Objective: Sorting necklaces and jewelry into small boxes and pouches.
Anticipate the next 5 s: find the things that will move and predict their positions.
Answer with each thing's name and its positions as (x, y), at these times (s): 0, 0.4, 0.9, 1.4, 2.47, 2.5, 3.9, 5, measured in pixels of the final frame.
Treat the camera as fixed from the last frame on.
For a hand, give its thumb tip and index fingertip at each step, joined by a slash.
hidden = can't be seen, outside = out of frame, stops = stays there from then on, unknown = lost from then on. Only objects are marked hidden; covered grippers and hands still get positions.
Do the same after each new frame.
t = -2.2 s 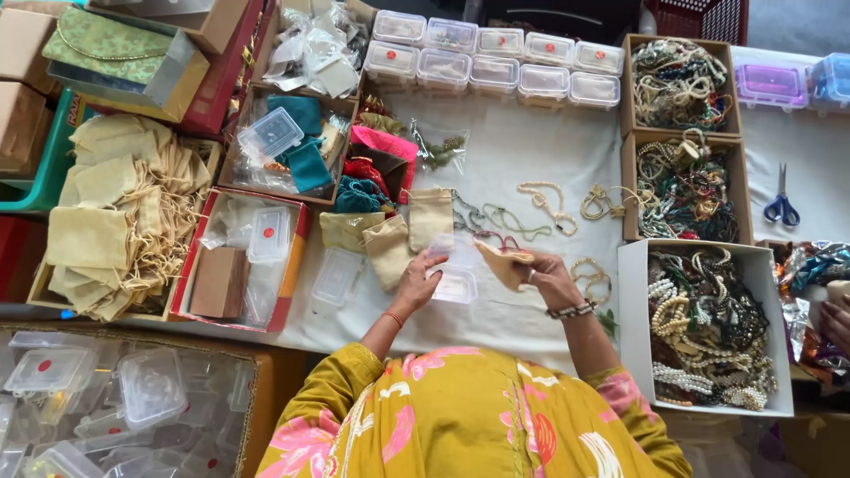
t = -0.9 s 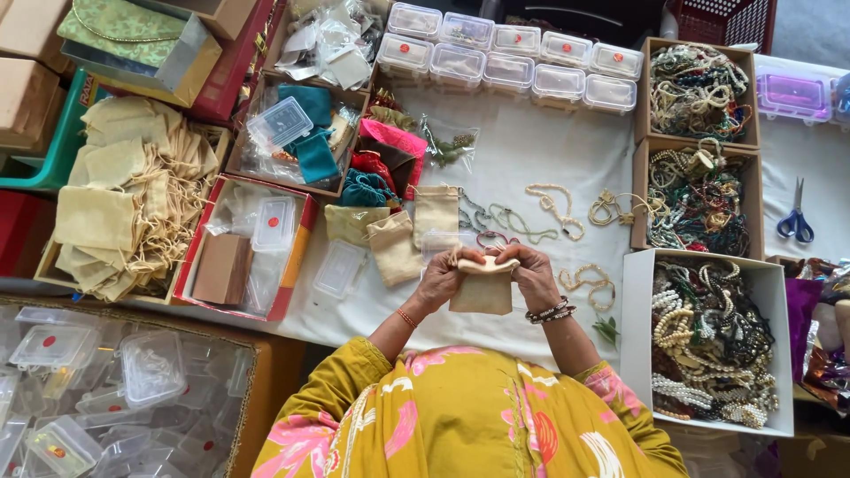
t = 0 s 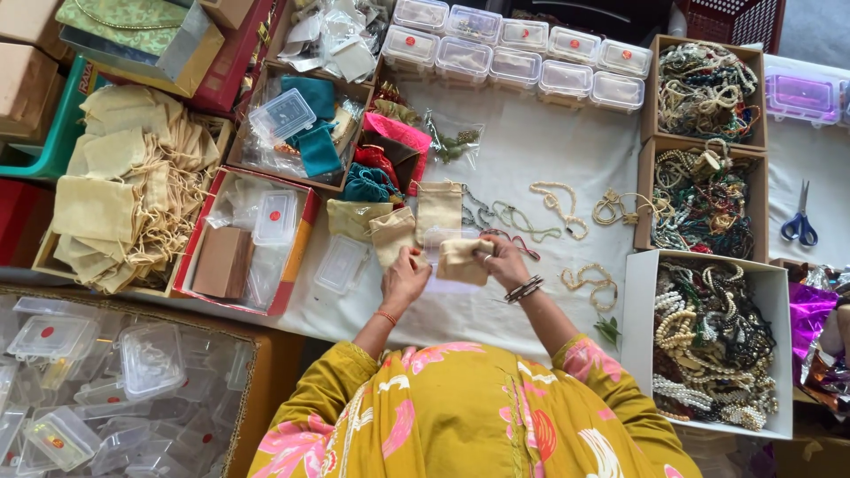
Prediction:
beige drawstring pouch: (464, 262) (462, 279) (467, 278) (475, 268) (469, 270) (469, 270) (470, 269) (472, 253)
clear plastic hinged box: (449, 272) (460, 262) (462, 262) (465, 241) (472, 242) stops
left hand: (427, 267)/(415, 254) (440, 265)/(432, 254) (451, 265)/(439, 248) (445, 248)/(443, 226) (444, 271)/(453, 266) (444, 271)/(453, 266) (471, 275)/(467, 260) (465, 279)/(462, 268)
right hand: (475, 254)/(472, 242) (471, 274)/(471, 262) (476, 274)/(474, 262) (488, 259)/(487, 244) (482, 277)/(480, 246) (481, 278)/(479, 249) (479, 275)/(475, 258) (475, 283)/(467, 267)

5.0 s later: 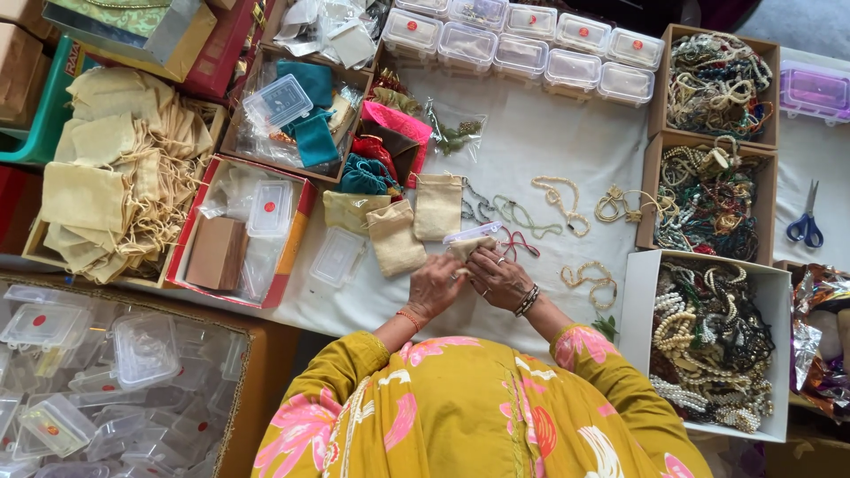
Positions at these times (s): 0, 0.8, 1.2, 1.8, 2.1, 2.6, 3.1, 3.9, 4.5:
clear plastic hinged box: (471, 239) (471, 239) (471, 239) (471, 239) (471, 239) (471, 239) (471, 239) (479, 252) (484, 264)
left hand: (464, 276)/(461, 265) (465, 277)/(459, 276) (467, 267)/(471, 242) (464, 270)/(470, 251) (473, 276)/(470, 251) (470, 272)/(471, 250) (468, 276)/(471, 252) (462, 255)/(458, 250) (466, 269)/(455, 248)
right hand: (474, 280)/(466, 263) (475, 275)/(483, 269) (477, 271)/(485, 241) (480, 269)/(479, 251) (494, 255)/(501, 238) (485, 253)/(487, 241) (488, 255)/(495, 233) (491, 260)/(495, 245) (518, 257)/(518, 252)

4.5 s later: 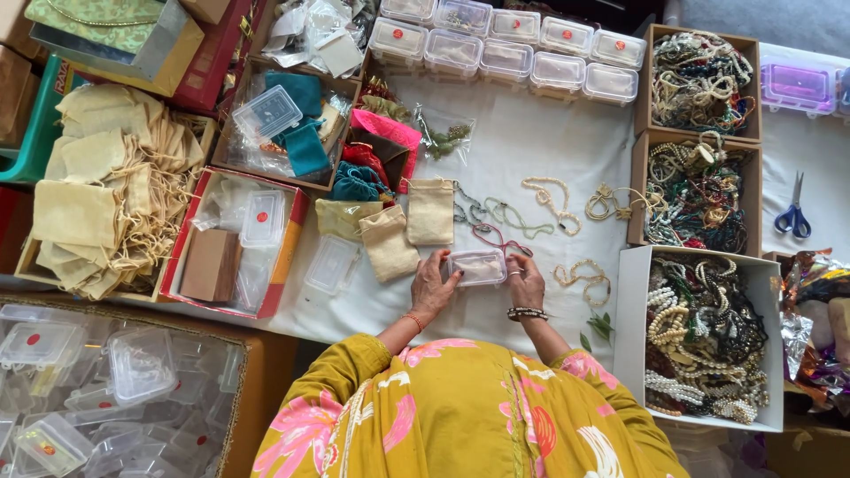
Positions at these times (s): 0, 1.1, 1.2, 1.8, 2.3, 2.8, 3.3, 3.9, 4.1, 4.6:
left hand: (460, 273)/(448, 253) (439, 234)/(459, 246) (438, 232)/(459, 238) (472, 274)/(474, 243) (468, 274)/(471, 259) (465, 269)/(469, 257) (459, 276)/(472, 259) (469, 281)/(474, 264) (472, 281)/(479, 265) (457, 265)/(464, 254)
right hand: (511, 260)/(510, 255) (479, 279)/(490, 250) (483, 278)/(492, 250) (500, 276)/(500, 248) (497, 274)/(491, 260) (489, 286)/(491, 259) (491, 288)/(493, 260) (495, 274)/(491, 265) (494, 277)/(494, 266) (490, 284)/(494, 258)

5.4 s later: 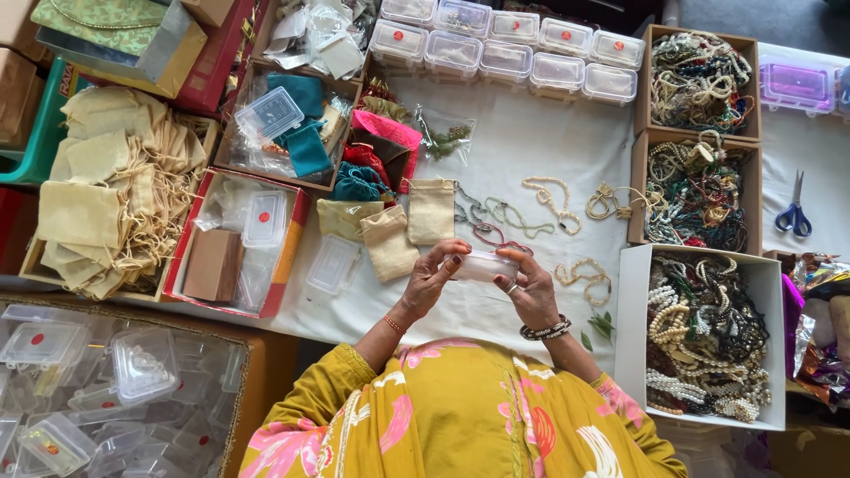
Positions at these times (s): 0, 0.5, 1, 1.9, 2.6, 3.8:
clear plastic hinged box: (483, 267) (481, 271) (471, 264) (522, 127) (517, 49) (516, 63)
beige drawstring pouch: (432, 212) (432, 212) (432, 212) (432, 212) (432, 212) (450, 242)
left hand: (457, 260)/(467, 254) (455, 259)/(462, 247) (440, 248)/(450, 245) (455, 273)/(458, 246) (458, 274)/(460, 251) (459, 275)/(461, 261)
right hand: (495, 279)/(498, 253) (487, 280)/(490, 256) (476, 286)/(481, 259) (543, 148)/(548, 143) (541, 76)/(553, 63) (509, 266)/(502, 261)

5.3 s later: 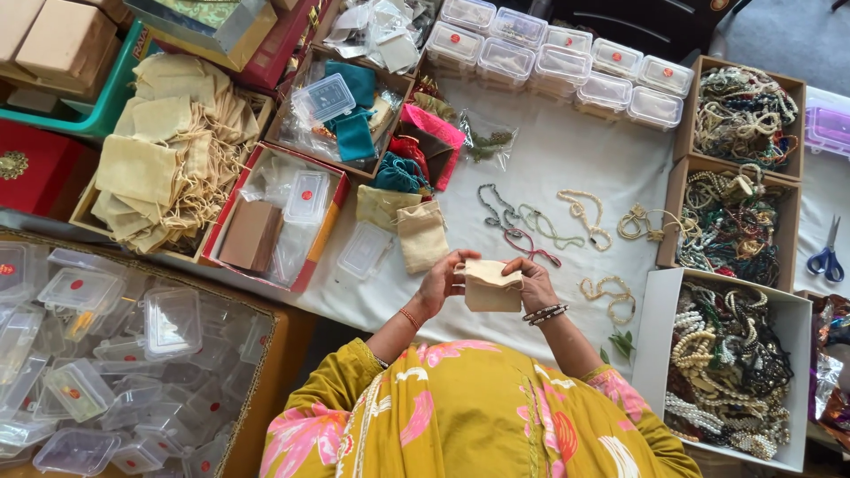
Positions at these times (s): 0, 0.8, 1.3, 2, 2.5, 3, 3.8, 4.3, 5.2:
beige drawstring pouch: (493, 285) (478, 300) (495, 286) (505, 276) (543, 260) (557, 242) (500, 276) (498, 268) (506, 261)
clear plastic box with red sticker: (364, 251) (364, 251) (378, 238) (471, 245) (512, 266) (502, 264) (508, 254) (508, 245) (511, 242)
left hand: (458, 257)/(477, 257) (453, 278)/(447, 255) (395, 256)/(353, 223) (477, 264)/(456, 225) (478, 269)/(478, 254) (477, 277)/(491, 245) (494, 259)/(495, 225) (497, 259)/(495, 216) (489, 258)/(501, 207)
right hand: (503, 274)/(506, 272) (482, 300)/(472, 290) (501, 277)/(504, 255) (495, 272)/(496, 267) (550, 247)/(543, 247) (551, 252)/(550, 234) (501, 277)/(504, 261) (506, 263)/(504, 253) (510, 261)/(530, 238)

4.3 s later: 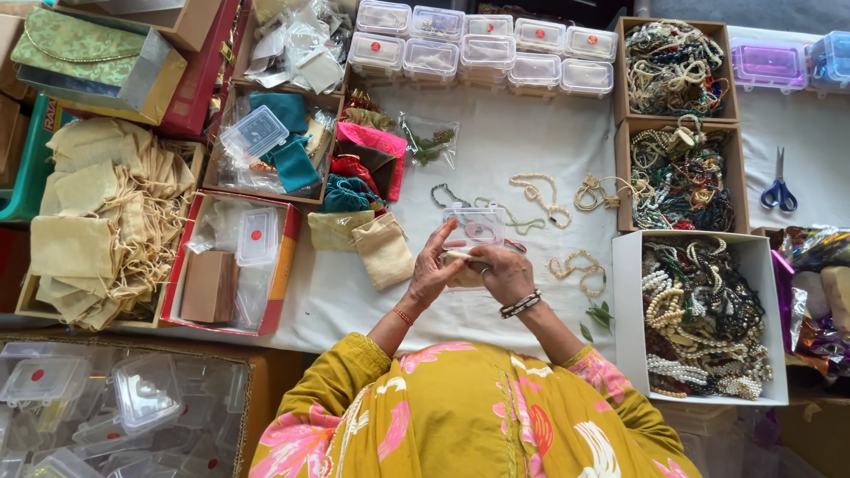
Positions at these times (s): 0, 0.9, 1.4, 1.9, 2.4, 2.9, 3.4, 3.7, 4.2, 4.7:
beige drawstring pouch: (466, 271) (472, 264) (481, 261) (479, 254) (475, 252) (476, 259) (475, 257) (474, 257) (480, 259) (478, 249)
left hand: (465, 261)/(455, 219) (456, 262)/(458, 211) (457, 256)/(466, 203) (460, 241)/(464, 227) (435, 249)/(452, 209) (456, 257)/(455, 216) (448, 251)/(451, 215) (448, 250)/(451, 216) (460, 260)/(462, 223) (455, 255)/(462, 219)
right hand: (475, 263)/(471, 254) (478, 261)/(493, 235) (489, 258)/(493, 237) (490, 254)/(498, 222) (523, 256)/(498, 223) (505, 250)/(503, 218) (514, 245)/(498, 215) (517, 242)/(498, 217) (496, 248)/(495, 229) (506, 244)/(499, 218)

